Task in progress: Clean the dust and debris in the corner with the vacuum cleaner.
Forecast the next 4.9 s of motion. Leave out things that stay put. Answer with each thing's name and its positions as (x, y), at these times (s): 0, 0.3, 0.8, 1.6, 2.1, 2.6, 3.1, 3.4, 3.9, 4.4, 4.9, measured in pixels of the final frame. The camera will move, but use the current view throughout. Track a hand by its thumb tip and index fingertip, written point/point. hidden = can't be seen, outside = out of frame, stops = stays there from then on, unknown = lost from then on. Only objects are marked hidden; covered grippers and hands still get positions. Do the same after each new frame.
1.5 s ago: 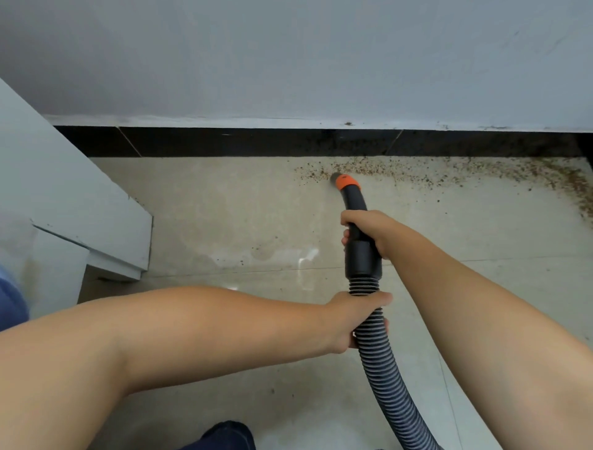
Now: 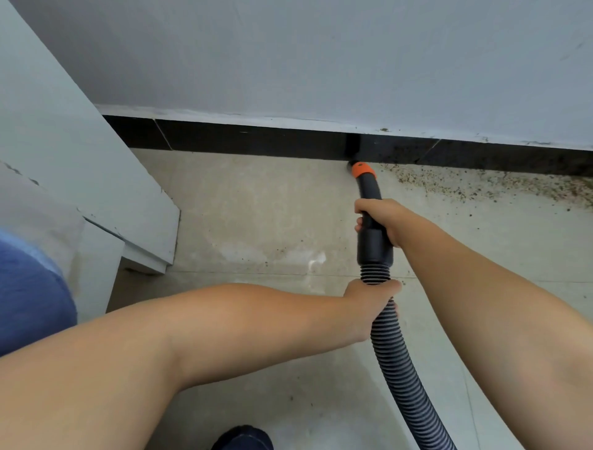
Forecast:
black ribbed vacuum hose with orange-tipped nozzle: (374, 259) (391, 247) (379, 256) (461, 296) (524, 335) (532, 329) (560, 331) (544, 322) (543, 296) (517, 310) (522, 290)
left hand: (404, 287)/(395, 292) (412, 277)/(400, 281) (401, 279)/(393, 289) (501, 343)/(480, 341) (566, 384)/(556, 384) (585, 372)/(562, 368) outside/(589, 372) (585, 355)/(572, 358) (585, 327)/(571, 331) (557, 338)/(549, 344) (560, 320)/(549, 325)
right hand: (353, 213)/(359, 212) (381, 205)/(387, 205) (357, 211)/(362, 210) (425, 250)/(430, 250) (485, 279)/(488, 278) (495, 273)/(493, 271) (522, 276)/(529, 276) (511, 266)/(512, 267) (514, 246)/(517, 247) (477, 256)/(475, 253) (497, 240)/(499, 240)

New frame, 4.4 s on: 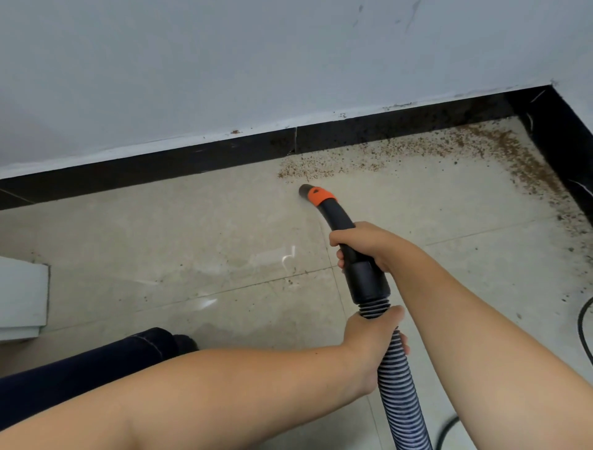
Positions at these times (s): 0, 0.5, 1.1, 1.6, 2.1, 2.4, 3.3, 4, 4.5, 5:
black ribbed vacuum hose with orange-tipped nozzle: (370, 292) (376, 270) (351, 276) (342, 266) (352, 248) (349, 240) (357, 241) (432, 281) (421, 254) (477, 241)
left hand: (404, 314)/(399, 321) (405, 294)/(396, 302) (385, 295)/(379, 302) (373, 283)/(368, 294) (377, 269)/(367, 278) (375, 258)/(367, 268) (381, 259)/(371, 268) (467, 311)/(456, 316) unknown
right hand: (330, 245)/(333, 242) (353, 222)/(358, 221) (318, 230)/(321, 227) (309, 221)/(313, 219) (334, 203)/(340, 203) (326, 196)/(332, 195) (341, 196)/(347, 195) (402, 230)/(407, 230) (389, 208)/(393, 206) (447, 199)/(451, 199)

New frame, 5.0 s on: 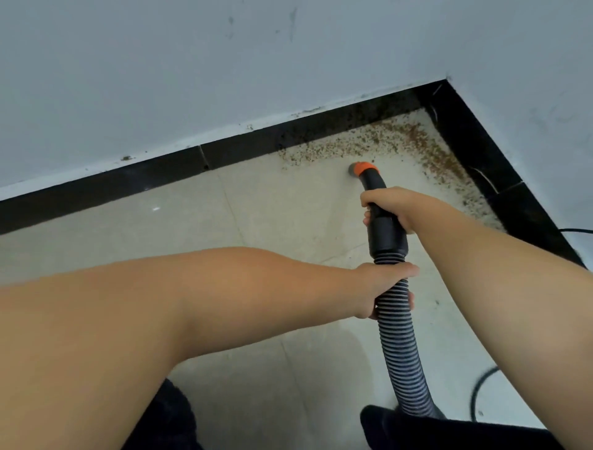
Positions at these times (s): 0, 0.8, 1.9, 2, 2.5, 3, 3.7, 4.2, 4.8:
black ribbed vacuum hose with orange-tipped nozzle: (388, 249) (376, 268) (365, 250) (373, 242) (384, 215) (378, 230) (364, 231) (339, 244) (401, 223)
left hand: (417, 275)/(405, 283) (410, 287)/(403, 292) (396, 264)/(390, 272) (403, 257)/(396, 264) (409, 232)/(401, 239) (407, 243)/(400, 251) (391, 243)/(385, 252) (371, 255)/(366, 262) (430, 240)/(420, 247)
right hand: (360, 208)/(364, 206) (338, 225)/(341, 222) (329, 210)/(331, 208) (341, 200)/(344, 199) (356, 177)/(360, 177) (341, 194)/(344, 192) (332, 192)/(335, 189) (301, 208)/(303, 204) (375, 183)/(377, 181)

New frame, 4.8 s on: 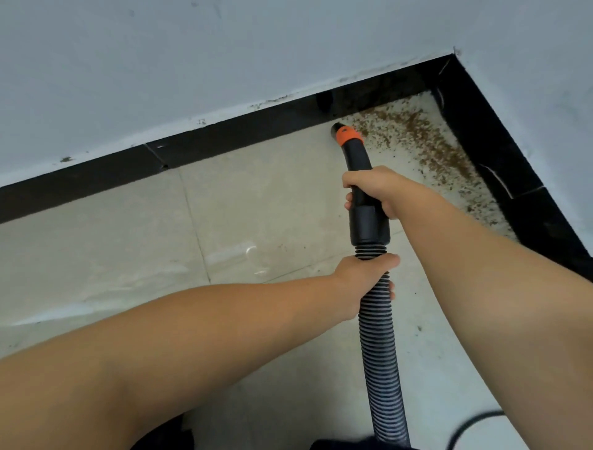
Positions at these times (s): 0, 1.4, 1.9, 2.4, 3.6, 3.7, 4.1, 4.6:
black ribbed vacuum hose with orange-tipped nozzle: (370, 238) (393, 219) (457, 213) (469, 204) (451, 195) (451, 197) (424, 208) (425, 196)
right hand: (343, 188)/(347, 185) (361, 172)/(367, 169) (427, 167)/(434, 164) (443, 160)/(449, 158) (429, 149)/(437, 148) (427, 151)/(434, 150) (386, 164)/(390, 161) (402, 150)/(407, 149)

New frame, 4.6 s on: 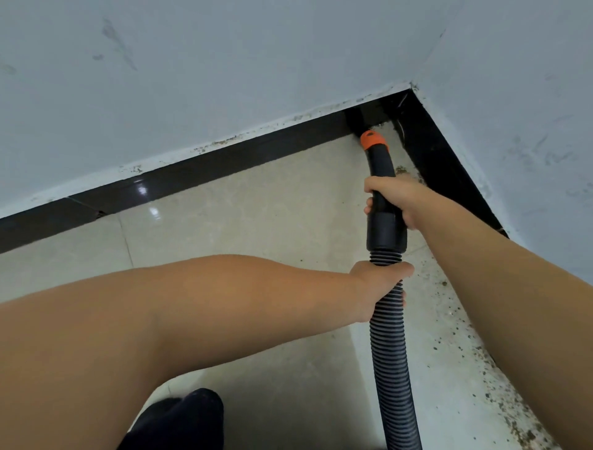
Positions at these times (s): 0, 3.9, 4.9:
black ribbed vacuum hose with orange-tipped nozzle: (386, 245) (361, 243) (288, 333)
left hand: (409, 262)/(398, 279) (387, 280)/(376, 279) (295, 373)/(287, 372)
right hand: (361, 193)/(367, 191) (339, 194)/(344, 192) (313, 270)/(321, 273)

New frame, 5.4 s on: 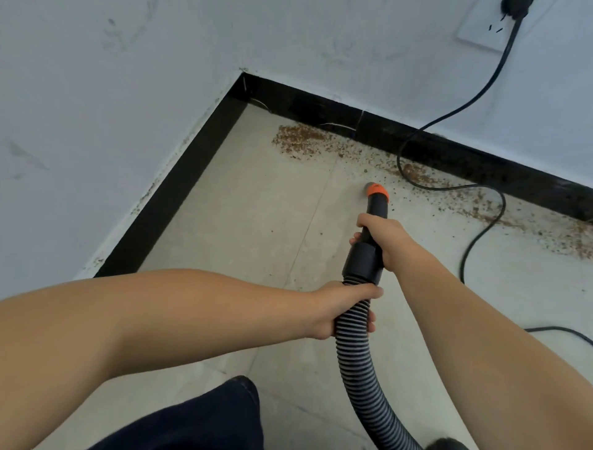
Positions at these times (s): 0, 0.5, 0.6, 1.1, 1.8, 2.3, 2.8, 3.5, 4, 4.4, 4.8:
black ribbed vacuum hose with orange-tipped nozzle: (361, 273) (306, 254) (319, 256) (340, 257) (318, 245) (325, 233) (296, 223) (329, 220) (287, 210) (336, 219) (319, 210)
left hand: (381, 295)/(371, 303) (330, 269)/(322, 280) (342, 273)/(334, 284) (362, 274)/(354, 283) (337, 261)/(329, 268) (346, 248)/(338, 255) (318, 234)/(312, 242) (348, 233)/(341, 241) (309, 219)/(303, 228) (353, 231)/(345, 237) (338, 220)/(333, 227)
right hand: (354, 226)/(358, 226) (288, 209)/(295, 207) (306, 210)/(313, 208) (327, 213)/(334, 210) (305, 202)/(311, 201) (308, 192)/(314, 191) (277, 183)/(282, 182) (313, 182)/(320, 180) (269, 173)/(275, 171) (325, 180)/(332, 178) (303, 172)/(309, 170)

